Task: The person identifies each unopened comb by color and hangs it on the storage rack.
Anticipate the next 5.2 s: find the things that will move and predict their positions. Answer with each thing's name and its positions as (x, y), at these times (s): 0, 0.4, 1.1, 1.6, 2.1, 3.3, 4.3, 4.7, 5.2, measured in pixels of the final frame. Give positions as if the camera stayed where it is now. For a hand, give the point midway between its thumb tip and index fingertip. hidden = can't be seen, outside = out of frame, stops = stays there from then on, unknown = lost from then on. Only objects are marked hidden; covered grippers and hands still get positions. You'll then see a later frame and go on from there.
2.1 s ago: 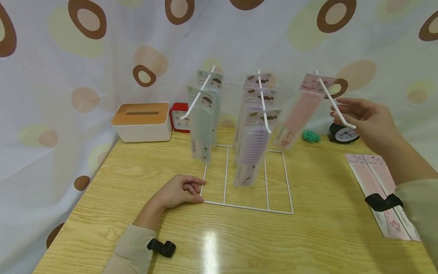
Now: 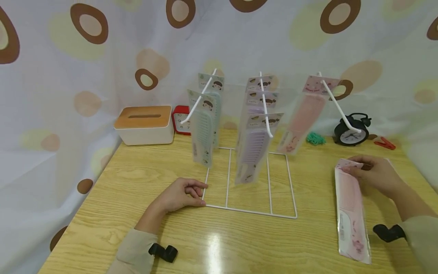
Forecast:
packaged pink comb: (350, 209) (347, 198) (349, 193) (333, 178) (318, 144) (310, 129) stops
packaged pink comb: (402, 201) (402, 201) (402, 201) (402, 201) (402, 201) (402, 201) (405, 200) (401, 203) (378, 202)
right hand: (345, 164) (356, 150) (366, 144) (348, 132) (333, 114) (359, 135) (384, 166) (385, 169) (370, 158)

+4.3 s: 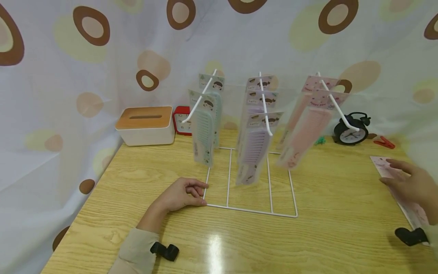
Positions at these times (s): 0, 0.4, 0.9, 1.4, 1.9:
packaged pink comb: (404, 198) (400, 201) (377, 200) (369, 195) (345, 180)
right hand: (383, 165) (385, 167) (369, 157) (375, 150) (364, 141)

